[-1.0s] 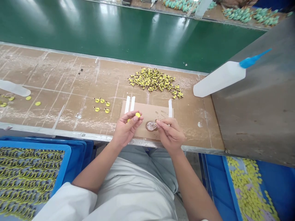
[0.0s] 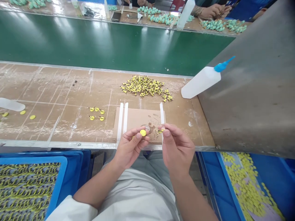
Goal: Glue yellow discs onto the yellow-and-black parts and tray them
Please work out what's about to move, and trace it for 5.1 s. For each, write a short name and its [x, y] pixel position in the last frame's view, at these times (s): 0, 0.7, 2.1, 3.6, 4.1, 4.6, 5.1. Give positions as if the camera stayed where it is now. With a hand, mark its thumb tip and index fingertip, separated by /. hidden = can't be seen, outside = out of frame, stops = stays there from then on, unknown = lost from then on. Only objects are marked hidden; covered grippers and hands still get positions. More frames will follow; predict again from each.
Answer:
yellow disc: [143, 133] [151, 138] [150, 139] [148, 136] [152, 138] [151, 138] [151, 135]
small yellow-and-black part: [161, 130] [157, 138] [153, 139] [151, 136] [154, 137] stops
handful of yellow discs: [128, 133] [139, 143] [137, 145] hidden [137, 147] [136, 147] [138, 141]
left hand: [142, 133]/[143, 128] [150, 139]/[152, 132] [149, 140]/[151, 133] [148, 137]/[149, 131] [151, 141]/[153, 133] [152, 141]/[154, 133] [151, 138]/[149, 131]
right hand: [164, 132]/[167, 126] [161, 141]/[162, 137] [158, 143]/[158, 139] [155, 140]/[155, 134] [158, 140]/[159, 135] stops

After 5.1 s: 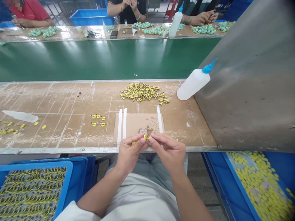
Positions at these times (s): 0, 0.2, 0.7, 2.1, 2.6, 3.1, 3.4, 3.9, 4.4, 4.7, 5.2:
yellow disc: [145, 137] [145, 136] [146, 137] [146, 137] [146, 137] [145, 137] [145, 138] [145, 138] [146, 138] [137, 129] [105, 120]
small yellow-and-black part: [147, 138] [147, 137] [148, 137] [149, 138] [148, 137] [147, 137] [147, 138] [147, 138] [148, 138] [139, 130] [104, 118]
handful of yellow discs: [134, 143] [133, 143] hidden [132, 147] [131, 147] [131, 148] [130, 146] [131, 145] [132, 146] [108, 141] [78, 142]
left hand: [145, 139]/[144, 133] [145, 139]/[144, 134] [148, 142]/[147, 135] [146, 141]/[146, 138] [145, 141]/[145, 137] [145, 142]/[145, 137] [141, 140]/[144, 137] [144, 141]/[144, 135] [146, 142]/[145, 134] [108, 126]/[111, 121] [72, 132]/[74, 124]
right hand: [151, 141]/[152, 135] [151, 140]/[151, 135] [152, 142]/[152, 138] [152, 142]/[153, 137] [151, 142]/[152, 138] [150, 141]/[151, 137] [150, 141]/[151, 137] [150, 139]/[151, 137] [152, 139]/[152, 136] [142, 132]/[142, 127] [105, 121]/[104, 119]

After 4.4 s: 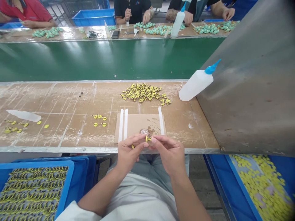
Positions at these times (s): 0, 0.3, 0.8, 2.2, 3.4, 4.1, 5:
yellow disc: [147, 139] [139, 129] [107, 120] stops
small yellow-and-black part: [149, 139] [141, 130] [107, 118] stops
yellow disc: hidden hidden hidden [156, 155] [148, 133] hidden hidden
handful of yellow discs: [133, 147] [109, 142] [80, 142] [140, 162] hidden hidden hidden
left hand: [147, 144]/[146, 135] [109, 126]/[113, 121] [74, 132]/[76, 124] [146, 148]/[154, 142] [145, 131]/[150, 129] [166, 193]/[166, 189] unknown
right hand: [153, 140]/[153, 137] [143, 133]/[144, 128] [106, 121]/[106, 119] [158, 157]/[153, 158] [160, 135]/[156, 138] [161, 104]/[165, 105] [161, 105]/[161, 106]

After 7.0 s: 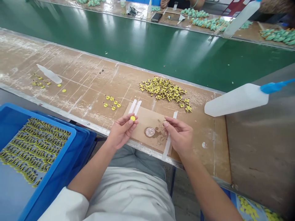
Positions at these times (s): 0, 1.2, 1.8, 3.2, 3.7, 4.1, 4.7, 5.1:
yellow disc: [133, 118] [134, 119] [135, 119] [137, 126] [138, 130] [140, 131] [142, 134] [141, 135]
small yellow-and-black part: [165, 123] [152, 127] [155, 127] [162, 124] [155, 127] [153, 129] [147, 133] [144, 134]
left hand: [133, 121]/[132, 115] [135, 121]/[135, 116] [135, 121]/[135, 116] [136, 128]/[137, 123] [137, 129]/[140, 125] [139, 132]/[140, 127] [141, 136]/[143, 130] [140, 137]/[142, 130]
right hand: [164, 124]/[165, 118] [154, 131]/[153, 128] [157, 130]/[157, 126] [164, 124]/[164, 119] [159, 128]/[160, 124] [156, 130]/[157, 126] [152, 136]/[151, 132] [149, 137]/[148, 133]

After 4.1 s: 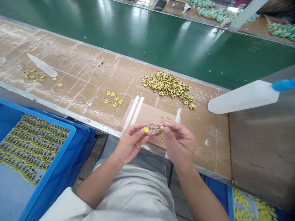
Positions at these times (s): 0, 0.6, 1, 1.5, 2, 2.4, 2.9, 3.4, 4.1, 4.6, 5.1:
yellow disc: [146, 130] [148, 133] [147, 133] [147, 134] [146, 134] [145, 134] [142, 134] [139, 135] [136, 135] [137, 134] [139, 134]
small yellow-and-black part: [160, 128] [155, 132] [152, 133] [151, 133] [150, 134] [148, 134] [144, 134] [141, 135] [138, 135] [139, 134] [141, 135]
handful of yellow discs: hidden [135, 138] [134, 140] [134, 139] [133, 140] [132, 140] [128, 139] [124, 139] [122, 139] [123, 140] [124, 142]
left hand: [145, 131]/[146, 125] [147, 134]/[149, 128] [147, 136]/[148, 129] [147, 136]/[148, 128] [147, 135]/[147, 129] [145, 135]/[146, 129] [141, 137]/[142, 130] [140, 137]/[140, 130] [137, 136]/[138, 132] [138, 135]/[139, 132] [140, 138]/[141, 131]
right hand: [164, 129]/[166, 125] [160, 135]/[160, 132] [157, 136]/[156, 132] [156, 136]/[156, 133] [154, 138]/[154, 134] [152, 137]/[152, 134] [148, 138]/[149, 134] [146, 139]/[145, 136] [143, 138]/[142, 135] [143, 138]/[143, 133] [145, 138]/[148, 133]

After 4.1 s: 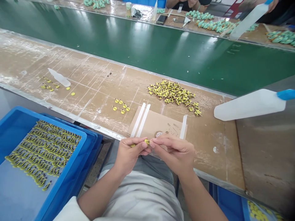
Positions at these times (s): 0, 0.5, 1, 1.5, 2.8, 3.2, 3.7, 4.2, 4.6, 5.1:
yellow disc: [147, 142] [147, 141] [150, 141] [147, 142] [140, 140] [136, 140] [129, 138] [123, 137] [119, 136] [122, 115]
small yellow-and-black part: [148, 142] [149, 141] [152, 142] [149, 143] [142, 141] [137, 141] [131, 139] [123, 137] [119, 136] [121, 113]
handful of yellow discs: [133, 145] [134, 147] [135, 149] [131, 149] hidden hidden [114, 148] [109, 145] [106, 143] [102, 140]
left hand: [148, 143]/[147, 139] [149, 142]/[149, 139] [150, 145]/[151, 139] [147, 145]/[146, 140] [139, 146]/[141, 141] [135, 146]/[137, 140] [130, 144]/[130, 137] [123, 142]/[124, 135] [120, 141]/[121, 135] [99, 127]/[106, 123]
right hand: [153, 146]/[153, 142] [153, 145]/[154, 140] [155, 145]/[158, 141] [154, 145]/[156, 143] [146, 144]/[148, 142] [143, 143]/[145, 141] [136, 141]/[138, 137] [129, 139]/[132, 136] [126, 138]/[129, 135] [125, 116]/[124, 113]

